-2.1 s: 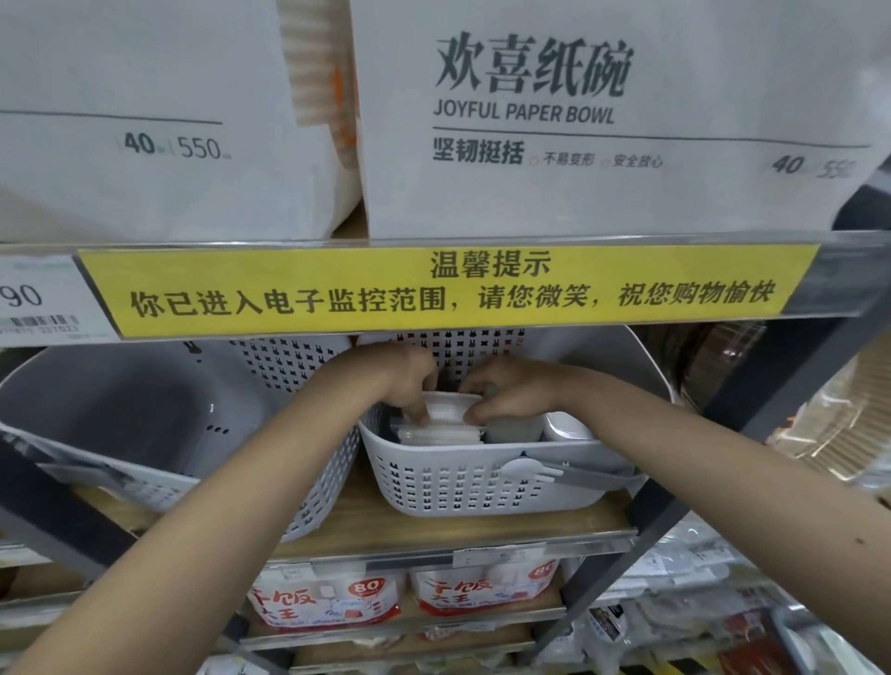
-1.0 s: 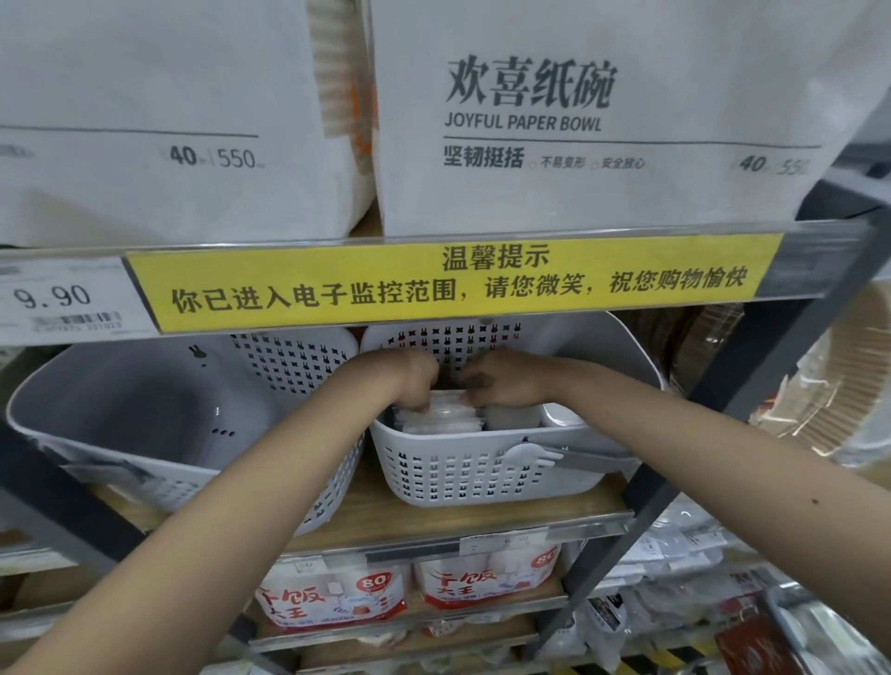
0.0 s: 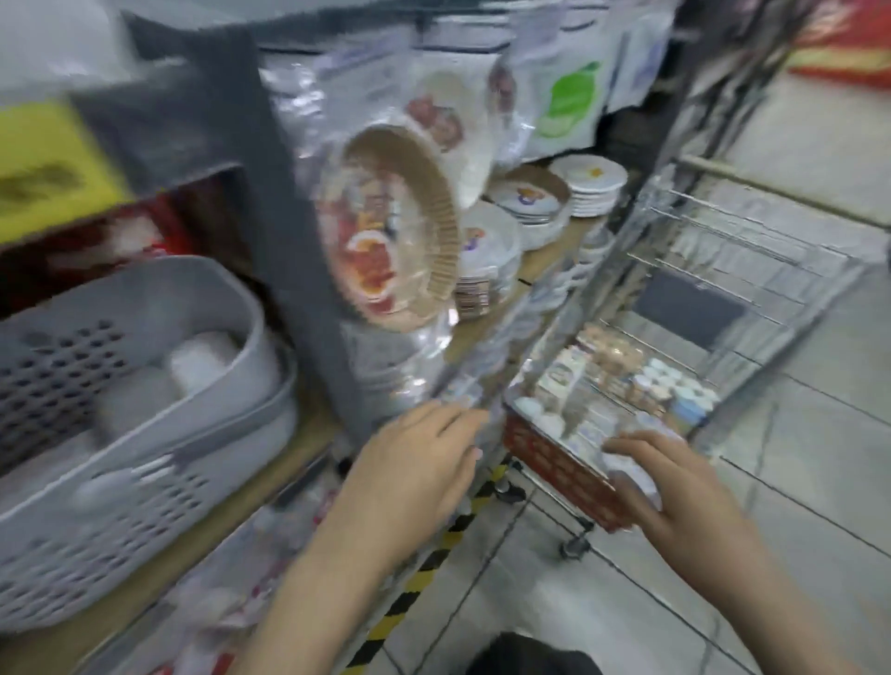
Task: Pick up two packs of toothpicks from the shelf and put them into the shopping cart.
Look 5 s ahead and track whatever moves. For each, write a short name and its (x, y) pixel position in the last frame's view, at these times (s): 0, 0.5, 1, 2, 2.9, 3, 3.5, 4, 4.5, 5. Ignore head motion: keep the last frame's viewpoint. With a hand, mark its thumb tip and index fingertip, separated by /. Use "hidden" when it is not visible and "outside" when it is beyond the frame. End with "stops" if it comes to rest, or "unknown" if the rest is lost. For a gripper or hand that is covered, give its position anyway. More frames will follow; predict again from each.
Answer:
flat clear pack of cotton swabs: hidden (586, 464) (586, 464) (581, 472) (595, 454) (599, 448) (596, 372) (556, 316) (486, 347) outside
flat clear pack of cotton swabs: hidden (621, 493) (621, 493) (612, 502) (619, 485) (622, 478) (668, 416) (649, 338) (592, 324) (345, 558)
left hand: (477, 451)/(487, 423) (597, 452)/(601, 436) (608, 420)/(608, 418) (583, 478)/(558, 460) (585, 453)/(585, 452) (589, 446)/(591, 445) (579, 375)/(582, 371) (538, 326)/(536, 323) (453, 371)/(459, 365) outside
right hand: (608, 462)/(598, 456) (715, 532)/(706, 520) (641, 470)/(645, 469) (606, 500)/(633, 518) (625, 491)/(624, 493) (629, 483)/(631, 486) (677, 424)/(675, 420) (670, 342)/(657, 337) (609, 326)/(594, 324) (378, 558)/(352, 555)

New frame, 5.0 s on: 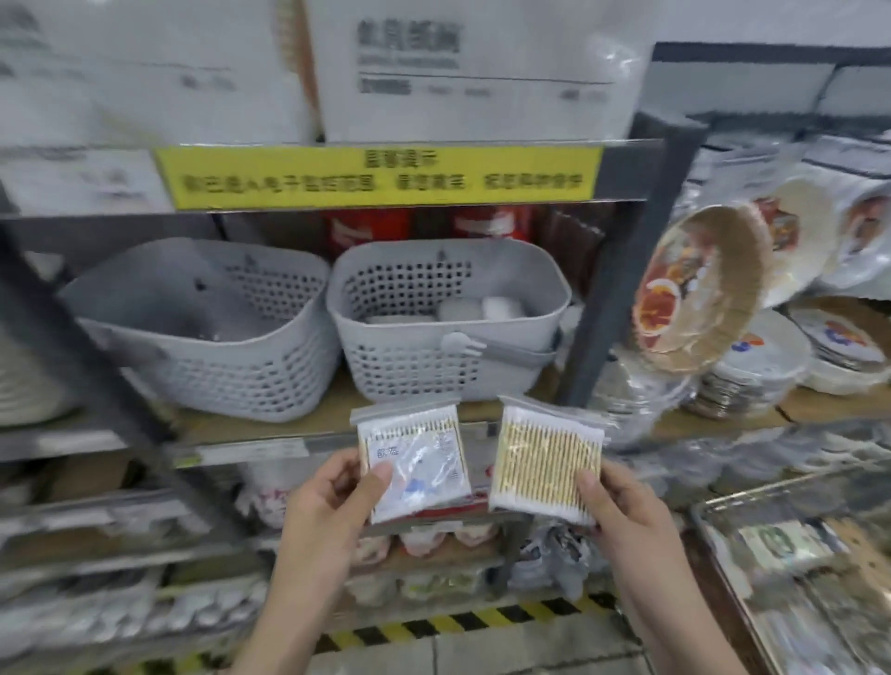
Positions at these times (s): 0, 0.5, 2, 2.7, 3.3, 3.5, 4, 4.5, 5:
flat clear pack of cotton swabs: (412, 459) (356, 396) hidden hidden hidden hidden hidden hidden hidden
flat clear pack of cotton swabs: (548, 462) (437, 398) (402, 269) (404, 299) (404, 307) (405, 306) (403, 311) (403, 309) (398, 303)
left hand: (389, 464)/(395, 459) (348, 393)/(361, 385) (380, 267)/(375, 248) (374, 298)/(383, 288) (387, 296)/(395, 289) (389, 300)/(400, 287) (384, 309)/(383, 302) (376, 303)/(378, 293) (385, 276)/(395, 260)
right hand: (575, 472)/(551, 465) (461, 390)/(440, 384) (417, 270)/(430, 251) (419, 310)/(416, 281) (416, 313)/(414, 287) (418, 314)/(419, 296) (420, 314)/(415, 300) (425, 312)/(415, 293) (429, 271)/(432, 269)

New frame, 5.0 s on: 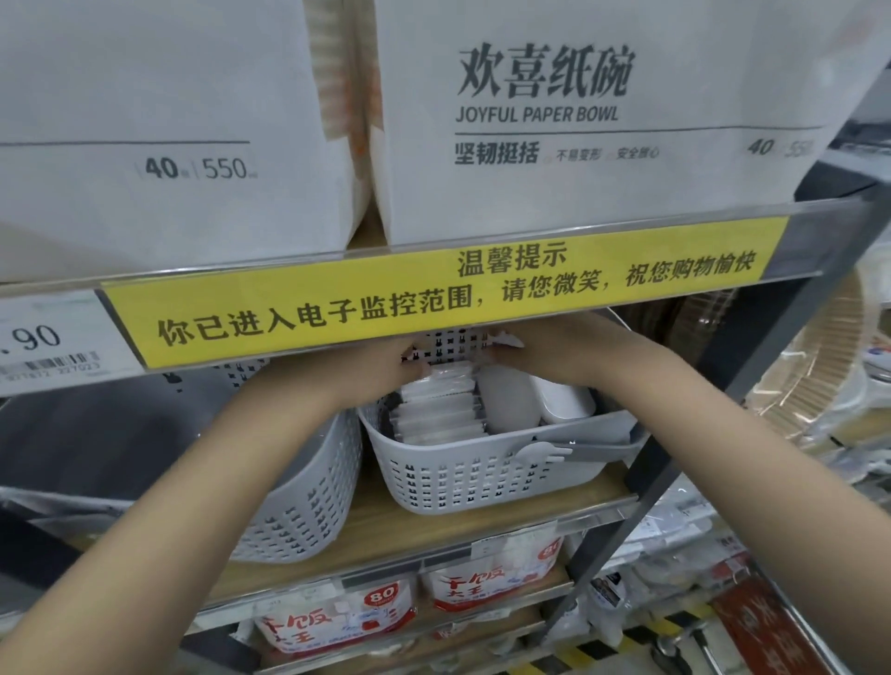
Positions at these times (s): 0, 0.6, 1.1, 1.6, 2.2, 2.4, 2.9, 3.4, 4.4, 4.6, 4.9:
flat clear pack of cotton swabs: hidden hidden outside outside outside outside outside outside outside outside (890, 583)
left hand: (429, 361)/(433, 333) (737, 552)/(748, 505) outside outside outside outside outside outside outside outside outside/(862, 598)
right hand: (483, 348)/(480, 340) (865, 594)/(840, 544) outside outside outside outside outside outside outside outside outside

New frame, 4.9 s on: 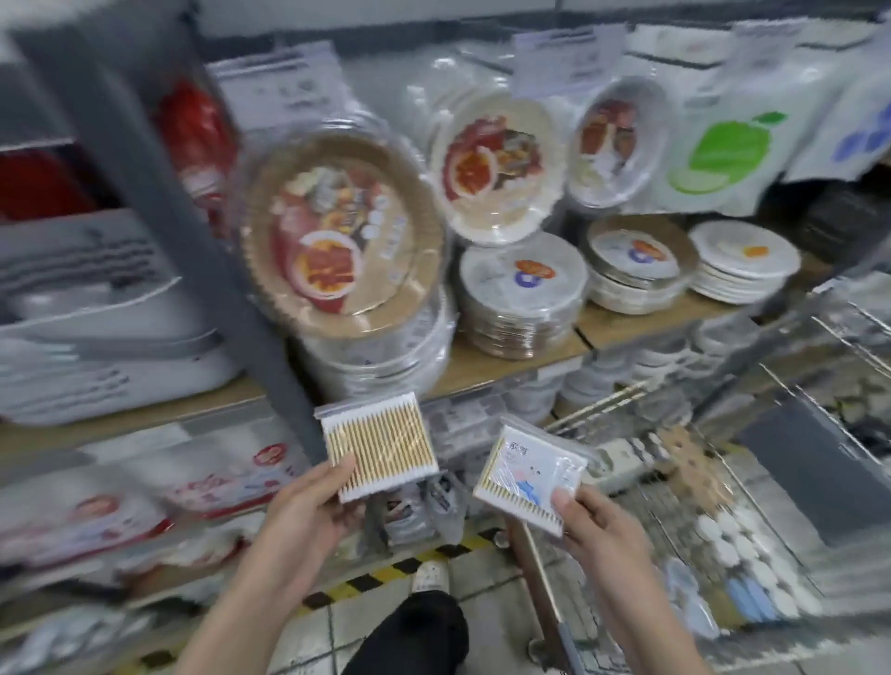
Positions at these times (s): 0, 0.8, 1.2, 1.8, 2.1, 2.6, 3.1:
flat clear pack of cotton swabs: (377, 445) outside outside outside outside hidden hidden
flat clear pack of cotton swabs: (532, 476) (4, 407) outside (7, 276) (10, 273) (38, 279) (48, 283)
left hand: (348, 472)/(369, 461) outside outside outside outside outside outside
right hand: (543, 497)/(532, 490) outside/(82, 385) outside (9, 255)/(26, 255) outside/(35, 287) (34, 275)/(50, 281) (39, 275)/(57, 283)

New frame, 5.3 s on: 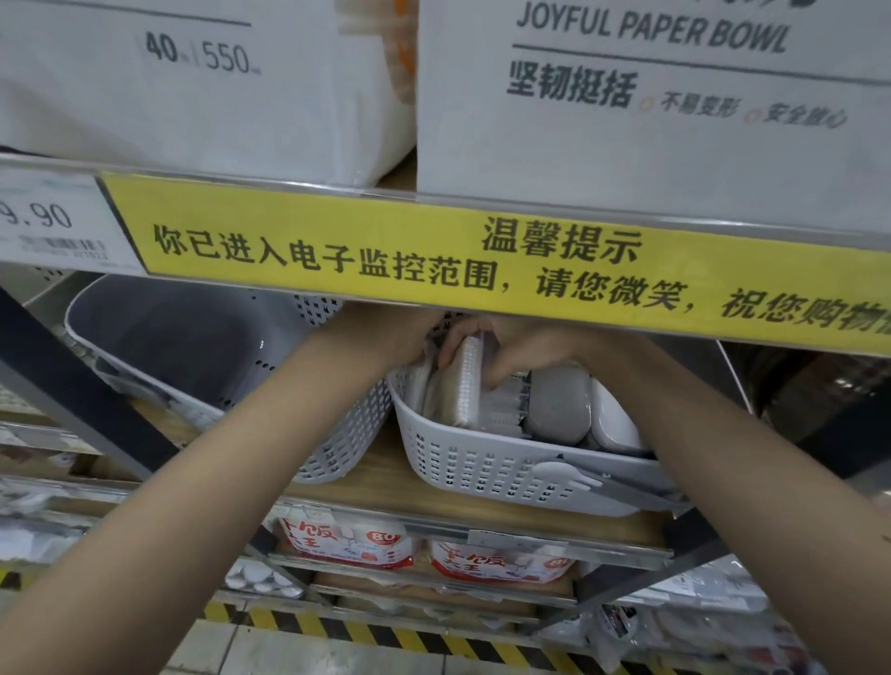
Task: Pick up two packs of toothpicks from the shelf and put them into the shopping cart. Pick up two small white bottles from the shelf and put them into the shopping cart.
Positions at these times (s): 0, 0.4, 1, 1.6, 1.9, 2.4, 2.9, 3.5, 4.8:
flat clear pack of cotton swabs: (461, 381) (461, 383) (437, 382) (452, 383) hidden hidden hidden hidden hidden
right hand: (479, 399)/(440, 373) (478, 391)/(448, 363) (432, 393)/(417, 380) (456, 362)/(464, 364) (589, 377)/(589, 359) outside outside outside outside

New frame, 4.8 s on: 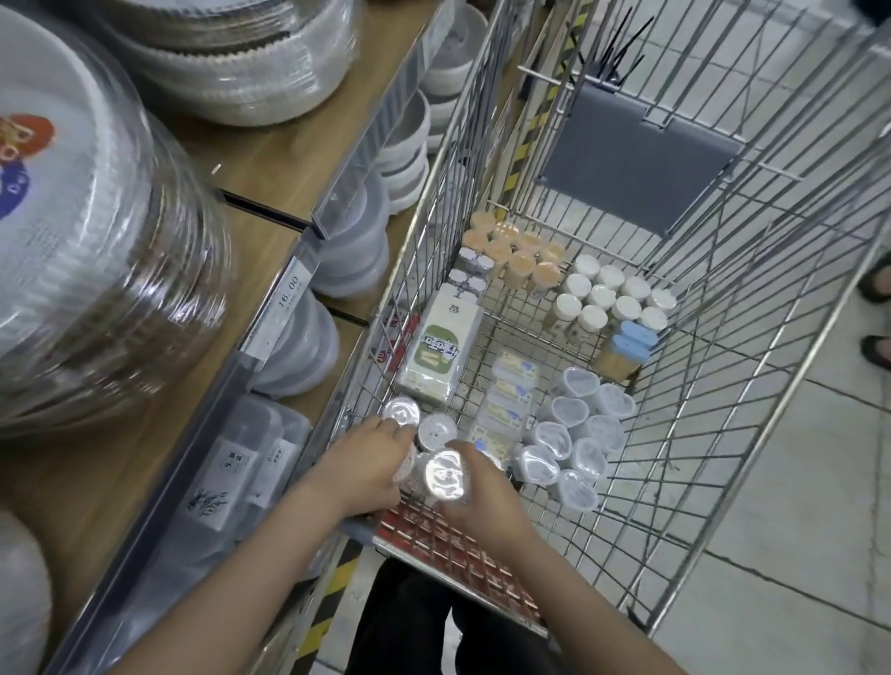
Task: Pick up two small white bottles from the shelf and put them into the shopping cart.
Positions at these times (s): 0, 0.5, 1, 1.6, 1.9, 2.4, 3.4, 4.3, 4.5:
round clear tub of cotton swabs: (400, 462) (485, 498) hidden hidden hidden hidden hidden hidden hidden
round clear tub of cotton swabs: (445, 476) (611, 551) hidden hidden hidden hidden hidden hidden hidden
left hand: (399, 474)/(415, 425) (533, 559)/(485, 427) unknown
right hand: (431, 505)/(442, 444) (577, 620)/(582, 479) unknown

